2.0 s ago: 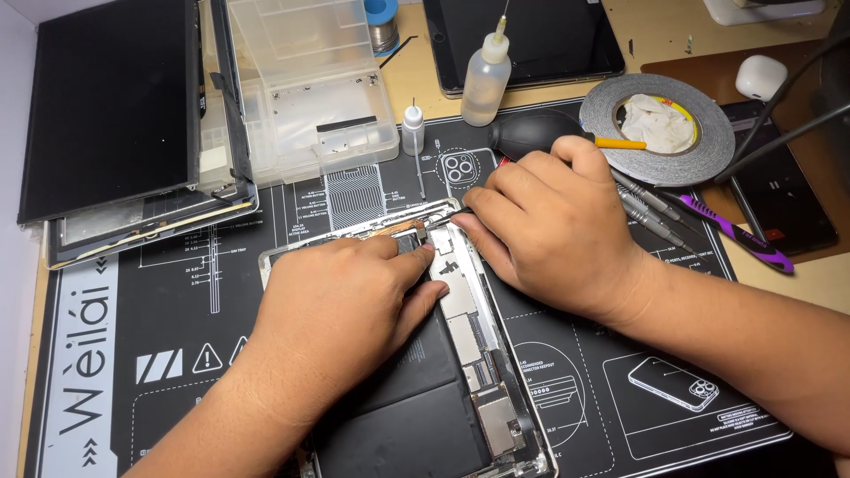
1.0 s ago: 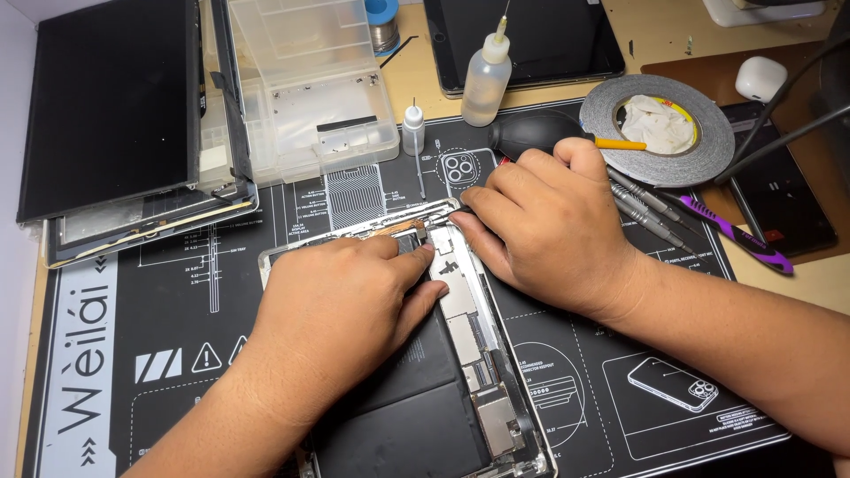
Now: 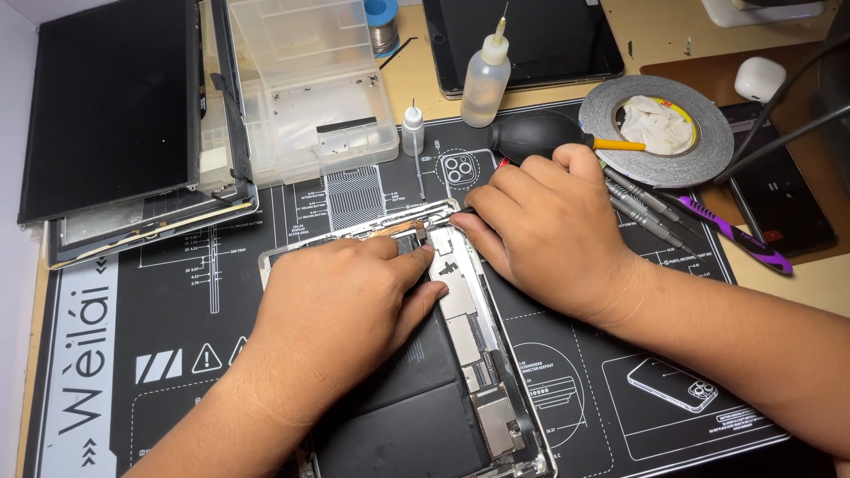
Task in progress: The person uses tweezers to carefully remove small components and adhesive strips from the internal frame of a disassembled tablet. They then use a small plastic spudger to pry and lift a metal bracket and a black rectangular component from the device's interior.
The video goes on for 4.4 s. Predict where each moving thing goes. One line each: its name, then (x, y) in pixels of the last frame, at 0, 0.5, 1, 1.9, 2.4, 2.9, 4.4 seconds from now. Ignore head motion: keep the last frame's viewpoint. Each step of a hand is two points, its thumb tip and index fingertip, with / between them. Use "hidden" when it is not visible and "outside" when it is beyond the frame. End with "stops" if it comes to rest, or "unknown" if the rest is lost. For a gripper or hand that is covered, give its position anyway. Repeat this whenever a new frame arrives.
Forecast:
black tweezers: (465, 211) (466, 212) (466, 212) (463, 215) (450, 224) (447, 228) (457, 229)
right hand: (454, 208)/(484, 211) (456, 210)/(484, 212) (454, 209)/(484, 213) (452, 210)/(485, 216) (454, 217)/(496, 234) (454, 221)/(492, 239) (461, 233)/(448, 227)

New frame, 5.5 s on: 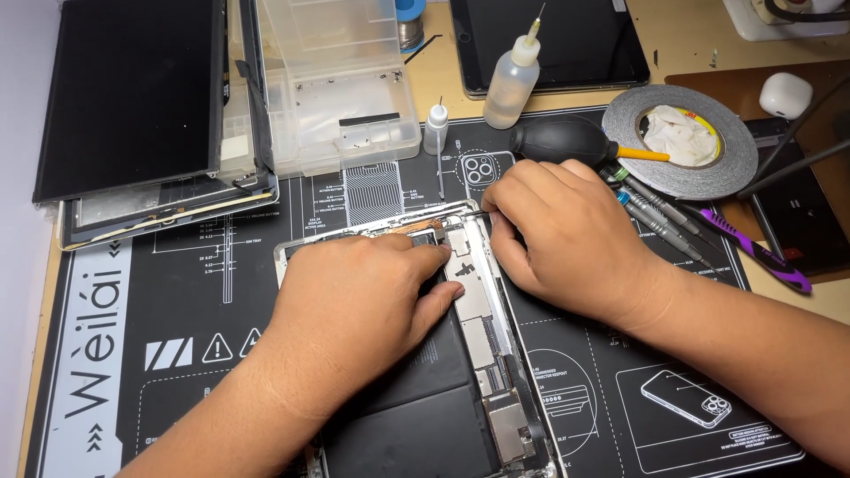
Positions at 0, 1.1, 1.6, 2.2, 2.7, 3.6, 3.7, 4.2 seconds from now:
black tweezers: (481, 214) (477, 220) (495, 227) (498, 226) (497, 224) (500, 221) stops
left hand: (453, 287)/(421, 284) (453, 289)/(421, 283) (453, 288)/(421, 282) (457, 285)/(451, 265) stops
right hand: (503, 212)/(499, 212) (486, 214)/(488, 217) (484, 222)/(479, 219) (485, 219)/(473, 218) (484, 216)/(477, 217) (487, 214)/(482, 217) (486, 214)/(483, 215) (497, 205)/(496, 207)

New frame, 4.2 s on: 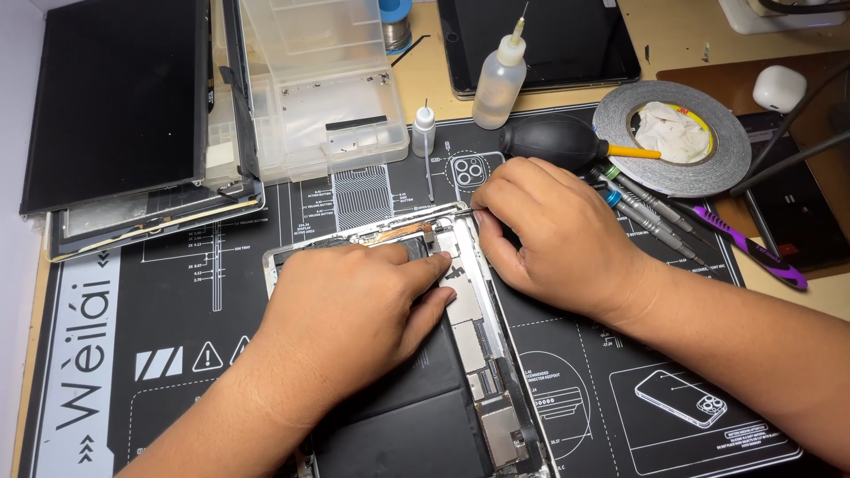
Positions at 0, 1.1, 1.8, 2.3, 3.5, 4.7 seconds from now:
black tweezers: (494, 223) (497, 217) (513, 226) (507, 228) (513, 362) (489, 362)
left hand: (446, 293)/(438, 269) (427, 262)/(401, 266) (455, 346)/(445, 320) (461, 346)/(471, 305) (459, 342)/(455, 315) (458, 342)/(451, 318)
right hand: (485, 207)/(483, 209) (502, 209)/(485, 204) (505, 215)/(487, 206) (503, 216)/(489, 210) (532, 367)/(525, 364) (498, 360)/(505, 363)

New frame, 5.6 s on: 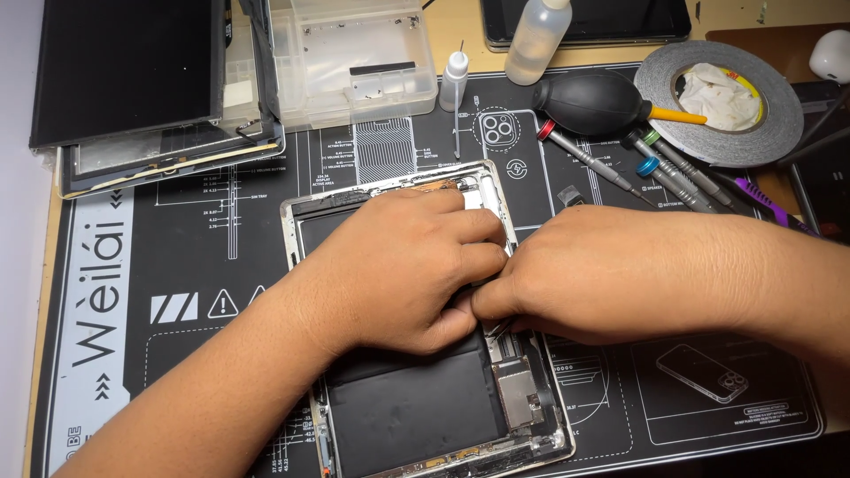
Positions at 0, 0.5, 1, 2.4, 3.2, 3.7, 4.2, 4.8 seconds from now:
opened tablet chassis with battery: (420, 324) (420, 324) (420, 324) (414, 326) (446, 325) (436, 342) stops
black tweezers: (505, 325) (505, 324) (506, 325) (539, 345) (557, 256) (504, 231) (585, 147) (591, 187)
left hand: (480, 302)/(475, 281) (475, 301)/(473, 280) (478, 301)/(474, 279) (387, 203)/(374, 206) (377, 193)/(330, 219) (314, 210)/(303, 264) (350, 200)/(367, 177) (456, 218)/(424, 222)
right hand: (526, 318)/(512, 333) (516, 321)/(525, 325) (522, 330)/(515, 329) (541, 355)/(581, 349) (559, 269)/(594, 267) (517, 237)/(542, 236) (611, 166)/(581, 160) (607, 211)/(622, 200)

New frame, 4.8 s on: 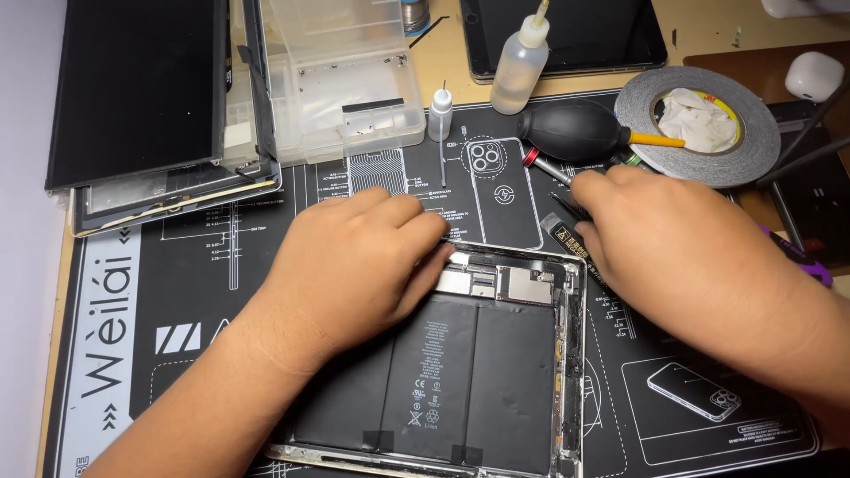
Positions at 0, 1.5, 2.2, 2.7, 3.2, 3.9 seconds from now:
opened tablet chassis with battery: (428, 361) (435, 369) (459, 366) stops
flat black pry tool with printed label: (579, 250) (535, 239) (520, 238) (509, 275) (503, 316) (496, 329)
left hand: (443, 244)/(412, 248) (399, 253)/(385, 250) (415, 265)/(409, 255) (452, 298)/(426, 273) stops
right hand: (590, 232)/(604, 220) (540, 253)/(547, 244) (497, 254)/(502, 238) (496, 280)/(497, 270) (498, 309)/(497, 301) (492, 318)/(498, 314)

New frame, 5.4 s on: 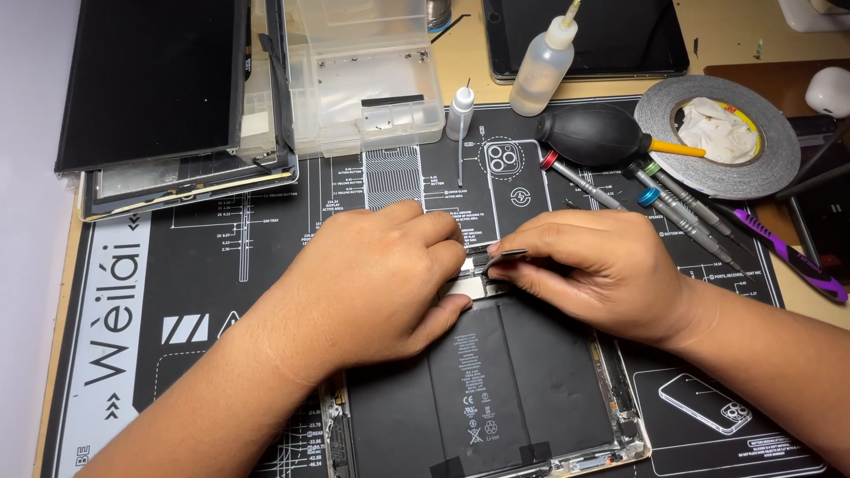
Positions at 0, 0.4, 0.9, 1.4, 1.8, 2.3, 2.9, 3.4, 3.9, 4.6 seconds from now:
flat black pry tool with printed label: (505, 258) (505, 311) (500, 343) (501, 343) (541, 287) (531, 268) (525, 287) (525, 340) (520, 269) (523, 338)
right hand: (500, 273)/(495, 258) (516, 303)/(501, 290) (503, 327)/(499, 318) (501, 327)/(500, 321) (518, 294)/(518, 272) (512, 280)/(507, 262) (534, 296)/(507, 276) (514, 315)/(513, 312) (512, 274)/(503, 266) (520, 312)/(513, 301)

